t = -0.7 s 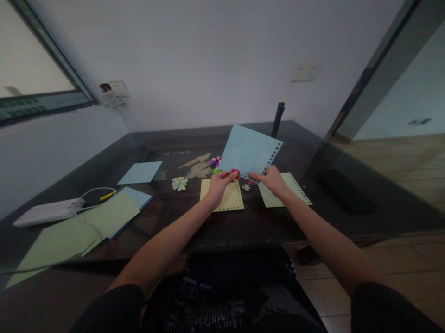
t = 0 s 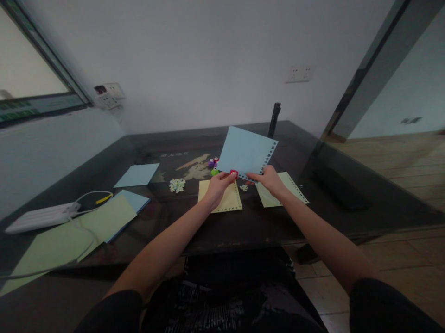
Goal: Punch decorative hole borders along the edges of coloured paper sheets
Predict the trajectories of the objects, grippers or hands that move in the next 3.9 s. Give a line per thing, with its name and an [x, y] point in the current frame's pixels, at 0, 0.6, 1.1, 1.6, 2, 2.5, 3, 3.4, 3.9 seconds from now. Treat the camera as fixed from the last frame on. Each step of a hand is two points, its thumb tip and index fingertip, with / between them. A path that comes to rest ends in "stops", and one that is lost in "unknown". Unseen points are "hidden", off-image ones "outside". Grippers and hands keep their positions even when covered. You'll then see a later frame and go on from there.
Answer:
blue paper sheet with punched borders: [247, 153] [257, 144] [258, 144] [263, 140] [280, 130] [284, 127] [298, 135] [298, 142] [299, 145]
small red craft punch: [234, 173] [240, 178] [243, 186] [241, 182] [240, 180] [238, 176] [257, 165] stops
left hand: [236, 174]/[236, 175] [242, 178]/[243, 177] [249, 192]/[251, 181] [245, 188]/[247, 177] [245, 184]/[246, 175] [244, 181]/[243, 173] [259, 170]/[261, 165] [264, 166]/[261, 166] [252, 159]/[256, 161]
right hand: [245, 175]/[246, 173] [252, 167]/[253, 167] [253, 166]/[254, 166] [257, 162]/[256, 162] [273, 153]/[274, 153] [278, 151]/[281, 152] [293, 162]/[294, 160] [293, 165]/[294, 162] [298, 168]/[298, 163]

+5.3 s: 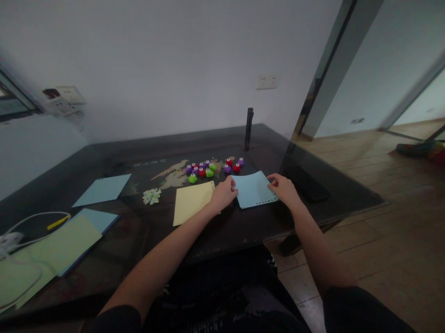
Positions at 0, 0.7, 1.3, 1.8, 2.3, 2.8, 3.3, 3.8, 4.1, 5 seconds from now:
yellow paper sheet with punched borders: [195, 203] [195, 203] [195, 203] [195, 203] [195, 203] [198, 202] [197, 201] [196, 199] [195, 191] [192, 168]
left hand: [236, 191]/[235, 187] [237, 193]/[238, 188] [238, 193]/[239, 189] [199, 182]/[200, 182] [192, 195]/[192, 184] [195, 200]/[192, 185] [194, 200]/[190, 187] [194, 200]/[189, 186] [188, 187]/[183, 176] [193, 183]/[195, 188]
right hand: [270, 186]/[267, 180] [270, 186]/[267, 183] [271, 186]/[268, 184] [260, 172]/[257, 171] [203, 186]/[204, 181] [207, 194]/[206, 183] [209, 190]/[208, 183] [207, 190]/[209, 188] [208, 182]/[209, 181] [210, 173]/[209, 171]

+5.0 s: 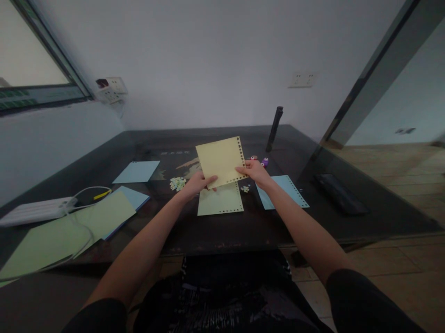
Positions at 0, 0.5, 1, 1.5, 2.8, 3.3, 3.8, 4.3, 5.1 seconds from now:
yellow paper sheet with punched borders: [222, 162] [221, 161] [198, 148] [196, 150] [223, 155] [228, 156] [231, 157] stops
small red craft punch: [225, 168] [225, 168] [225, 168] [225, 168] [245, 174] stops
left hand: [217, 177]/[218, 182] [219, 181]/[219, 185] [204, 167]/[205, 171] [203, 166]/[205, 169] [233, 175]/[234, 177] [234, 177]/[235, 180] [237, 180]/[238, 180] [237, 181]/[237, 180] [237, 181]/[237, 183]
right hand: [235, 169]/[235, 167] [236, 167]/[235, 166] [237, 163]/[237, 166] [226, 165]/[230, 163] [246, 173]/[245, 170] [243, 177]/[244, 174] [242, 179]/[244, 176] stops

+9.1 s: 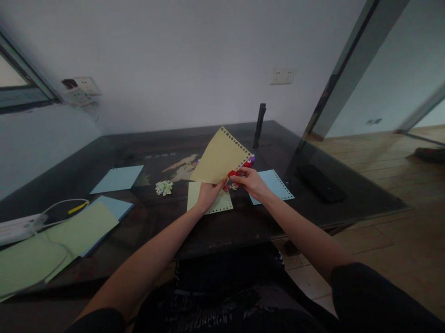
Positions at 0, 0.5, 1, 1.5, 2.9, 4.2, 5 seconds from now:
yellow paper sheet with punched borders: [220, 157] [219, 157] [217, 155] [216, 154] [216, 156] [211, 155] [210, 155]
left hand: [227, 179]/[227, 186] [225, 178]/[226, 187] [227, 178]/[227, 180] [228, 178]/[227, 180] [224, 176]/[225, 179] [219, 173]/[223, 184] [222, 176]/[225, 185]

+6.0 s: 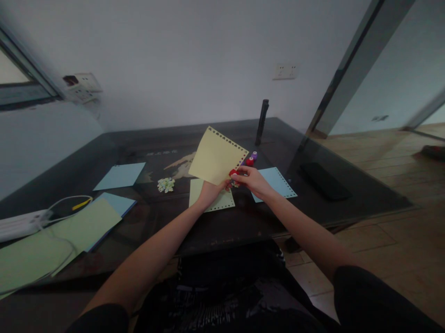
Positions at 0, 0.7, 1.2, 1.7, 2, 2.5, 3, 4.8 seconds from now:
yellow paper sheet with punched borders: [217, 156] [218, 157] [218, 157] [219, 157] [219, 158] [219, 158] [219, 159] [230, 148]
small red craft punch: [233, 173] [233, 173] [233, 174] [233, 175] [234, 174] [234, 175] [234, 176] [240, 165]
left hand: [231, 180]/[230, 179] [231, 180]/[232, 182] [233, 180]/[231, 184] [233, 181]/[232, 185] [233, 181]/[232, 185] [233, 182]/[232, 185] [234, 181]/[231, 187] [242, 181]/[238, 167]
right hand: [230, 176]/[231, 173] [230, 177]/[231, 175] [230, 177]/[230, 174] [230, 177]/[230, 175] [230, 178]/[231, 175] [230, 177]/[231, 175] [230, 178]/[231, 174] [237, 167]/[238, 164]

